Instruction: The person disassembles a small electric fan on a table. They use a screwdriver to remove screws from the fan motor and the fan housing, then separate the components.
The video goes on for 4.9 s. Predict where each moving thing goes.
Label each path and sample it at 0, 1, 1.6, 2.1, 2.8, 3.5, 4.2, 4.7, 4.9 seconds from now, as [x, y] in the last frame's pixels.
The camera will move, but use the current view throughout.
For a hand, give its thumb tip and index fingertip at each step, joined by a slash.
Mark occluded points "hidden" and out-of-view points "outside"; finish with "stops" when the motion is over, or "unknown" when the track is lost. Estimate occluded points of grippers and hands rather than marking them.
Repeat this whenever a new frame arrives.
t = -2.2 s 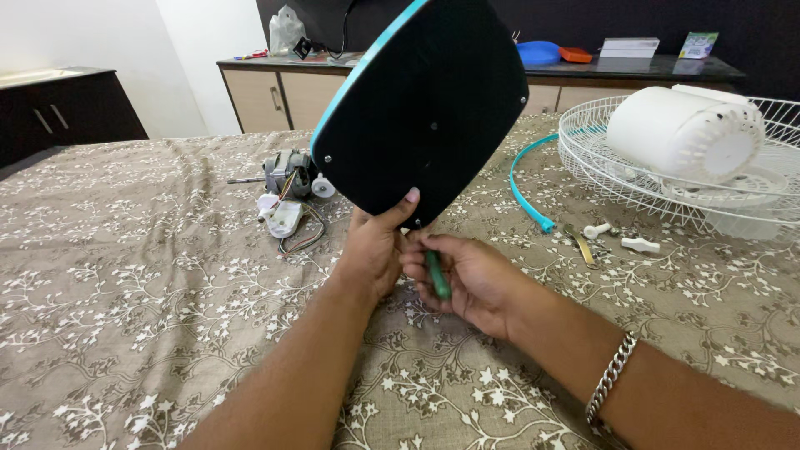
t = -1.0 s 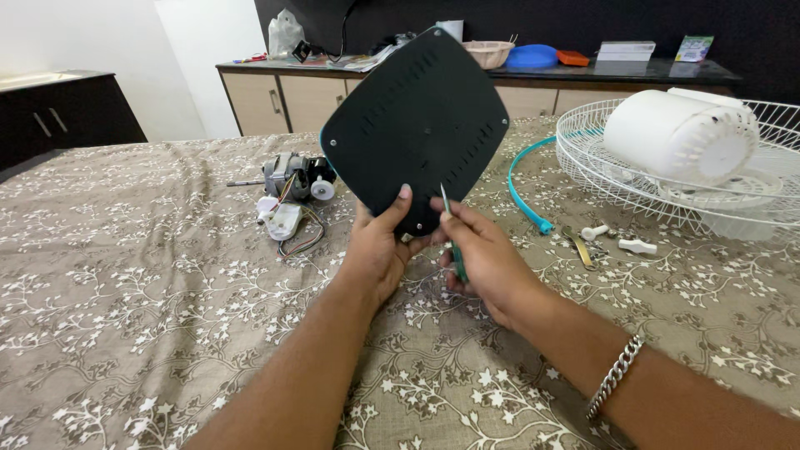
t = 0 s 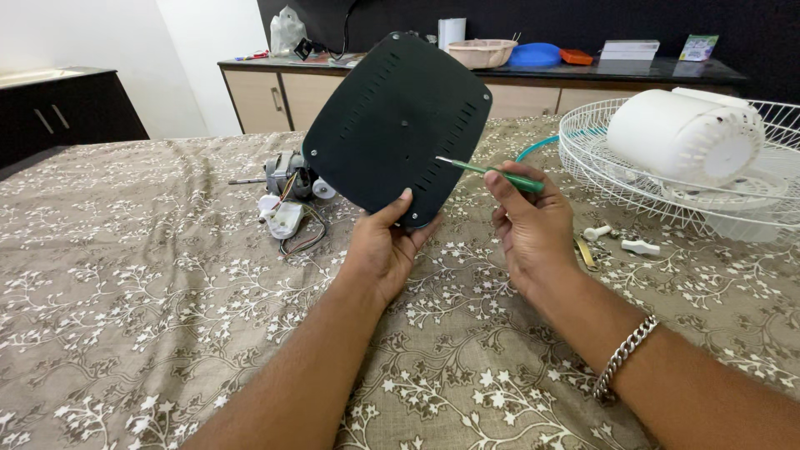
green-handled screwdriver: [496, 174] [471, 201] [463, 206] [456, 205] [461, 211] [460, 207] [461, 209] [463, 216] [469, 216]
small silver screw: [486, 96] [474, 97] [472, 103] stops
left hand: [405, 191]/[408, 185] [420, 199]/[402, 191] stops
right hand: [494, 179]/[506, 172] [455, 205]/[464, 196] [441, 212]/[455, 195] [445, 215]/[440, 187] [450, 216]/[441, 189] [449, 220]/[450, 192] [459, 217]/[451, 184] [446, 221]/[445, 191] [448, 222]/[457, 171]

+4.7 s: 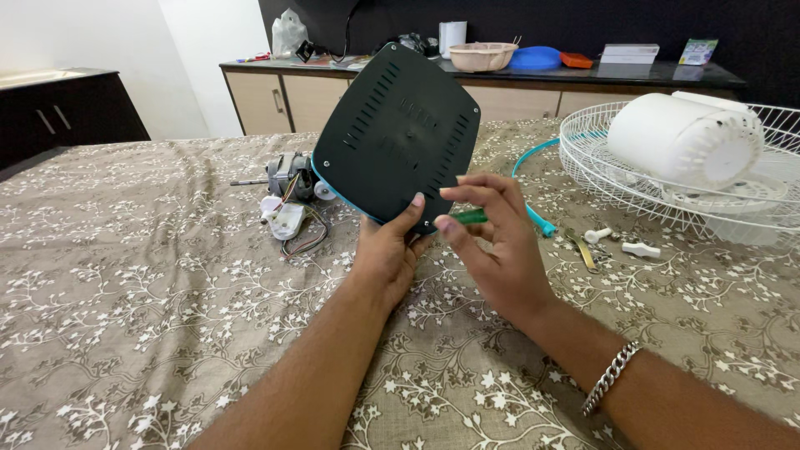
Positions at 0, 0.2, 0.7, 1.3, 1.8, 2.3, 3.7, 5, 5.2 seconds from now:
black and teal fan base: [396, 136] [397, 136] [414, 135] [433, 135] [444, 145] [453, 153] [456, 160] [413, 165] [409, 158]
green-handled screwdriver: [464, 219] [469, 219] [475, 228] [467, 234] [451, 243] [464, 243] [464, 239] [503, 242] [521, 220]
small silver screw: [476, 111] [476, 112] [497, 113] [521, 124] [529, 147] [533, 167] [527, 180] [480, 206] [485, 202]
left hand: [419, 200]/[400, 188] [419, 199]/[400, 188] [428, 202]/[411, 193] [438, 206]/[419, 195] [440, 211]/[416, 196] [434, 204]/[415, 194] [440, 208]/[417, 191] [360, 179]/[354, 177] [349, 175]/[351, 170]
right hand: [447, 224]/[446, 194] [449, 225]/[458, 174] [438, 235]/[447, 218] [446, 241]/[456, 225] [462, 249]/[452, 232] [440, 246]/[452, 247] [442, 250]/[456, 251] [485, 265]/[485, 249] [499, 223]/[506, 212]

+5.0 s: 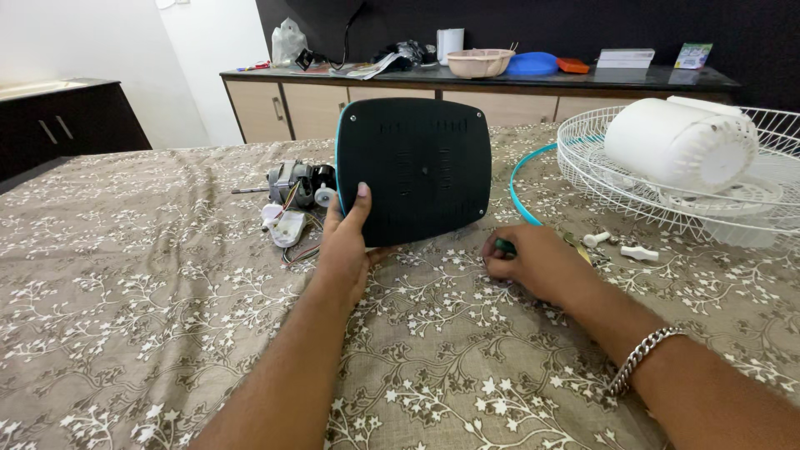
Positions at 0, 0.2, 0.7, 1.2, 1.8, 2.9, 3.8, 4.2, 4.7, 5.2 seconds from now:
black and teal fan base: [414, 170] [410, 164] [417, 136] [382, 152] [347, 166] [345, 183] [357, 169] [365, 165] [378, 156] [386, 148]
green-handled screwdriver: [504, 246] [522, 224] [515, 204] [528, 199] [485, 217] [469, 251] [467, 258] [473, 257] [481, 265] [469, 244]
small silver screw: [481, 211] [486, 207] [479, 201] [471, 194] [442, 196] [442, 210] [438, 225] [444, 226] [450, 225] [451, 221]
left hand: [361, 185]/[354, 183] [349, 181]/[352, 176] [387, 186]/[383, 179] [415, 196]/[406, 191] [413, 202]/[382, 194] [417, 213]/[418, 215] [412, 212]/[418, 217] [422, 215]/[423, 217] [432, 211]/[428, 206] [435, 213]/[425, 202]
right hand: [486, 270]/[486, 254] [500, 228]/[507, 217] [491, 193]/[484, 216] [501, 194]/[497, 182] [493, 211]/[489, 216] [463, 228]/[451, 240] [461, 239]/[438, 246] [464, 238]/[448, 249] [466, 237]/[453, 252] [465, 239]/[454, 240]

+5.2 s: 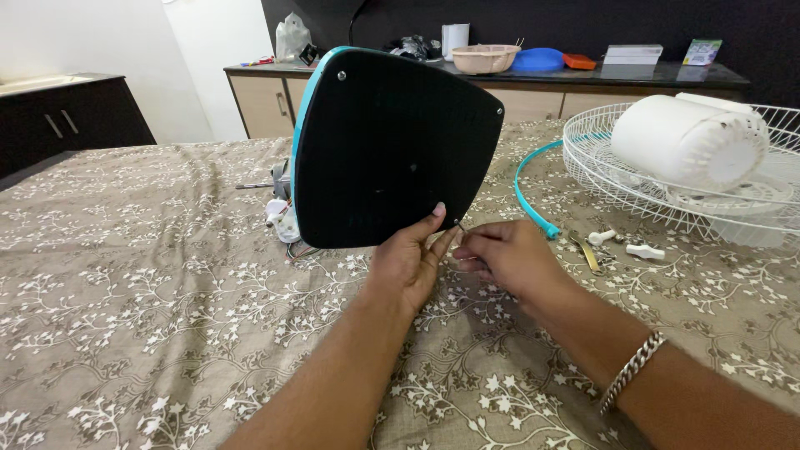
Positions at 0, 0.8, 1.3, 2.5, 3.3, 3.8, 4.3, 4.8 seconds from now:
black and teal fan base: [391, 149] [382, 149] [378, 149] [369, 158] [385, 146] [385, 143] [375, 145] [355, 158]
green-handled screwdriver: [472, 245] [486, 255] [460, 237] [469, 250] [459, 228] [452, 227] [460, 230] [514, 223]
left hand: [439, 213]/[429, 203] [435, 207]/[425, 197] [426, 197]/[413, 186] [415, 199]/[401, 187] [426, 201]/[402, 186] [426, 199]/[400, 185] [421, 198]/[395, 187] [399, 192]/[402, 192]
right hand: [468, 240]/[458, 240] [473, 232]/[456, 242] [461, 234]/[447, 247] [452, 230]/[444, 240] [459, 237]/[462, 235] [458, 239]/[454, 236] [451, 238]/[471, 238] [520, 191]/[508, 179]

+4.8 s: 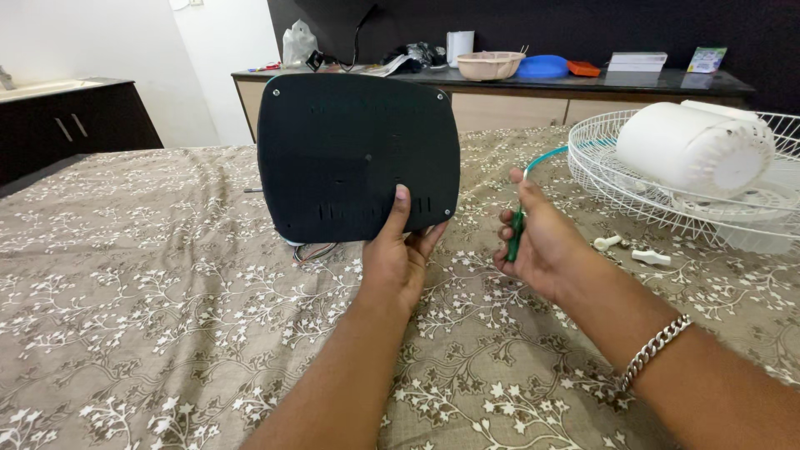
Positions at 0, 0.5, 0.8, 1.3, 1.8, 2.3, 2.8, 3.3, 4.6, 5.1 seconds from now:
green-handled screwdriver: [518, 222] [505, 204] [528, 186] [497, 206] [501, 207] [501, 207] [495, 206] [493, 198] [498, 195] [504, 194]
left hand: [403, 192]/[406, 192] [429, 206]/[408, 195] [434, 205]/[405, 196] [436, 205]/[412, 198] [436, 206]/[410, 201] [436, 207]/[411, 199] stops
right hand: [524, 191]/[512, 179] [493, 213]/[498, 199] [522, 192]/[529, 185] [479, 212]/[476, 201] [483, 210]/[488, 204] [482, 212]/[485, 205] [474, 210]/[482, 191] [482, 206]/[487, 168] [504, 193]/[513, 182] [508, 192]/[518, 181]

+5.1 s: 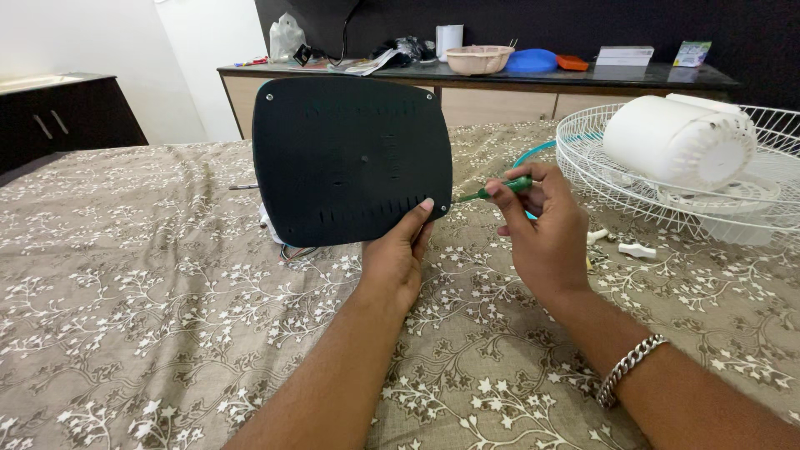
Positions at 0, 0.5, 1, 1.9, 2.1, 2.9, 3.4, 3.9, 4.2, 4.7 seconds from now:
black and teal fan base: [352, 161] [353, 162] [354, 160] [356, 160] [355, 160] [355, 161] [357, 161] [357, 159] [358, 159] [400, 140]
green-handled screwdriver: [494, 190] [495, 194] [485, 192] [486, 193] [480, 202] [484, 200] [482, 200] [482, 204] [520, 199] [491, 226]
left hand: [430, 209]/[402, 200] [429, 209]/[403, 199] [430, 208]/[402, 198] [431, 208]/[403, 200] [430, 210]/[402, 200] [431, 211]/[405, 200] [430, 212]/[403, 203] [430, 211]/[403, 204] [432, 211]/[404, 201] [457, 218]/[446, 204]
right hand: [497, 187]/[508, 177] [491, 188]/[515, 184] [480, 202]/[481, 167] [482, 201]/[482, 176] [474, 205]/[470, 186] [485, 207]/[482, 173] [478, 212]/[478, 182] [474, 209]/[473, 183] [513, 184]/[503, 182] [473, 223]/[476, 242]

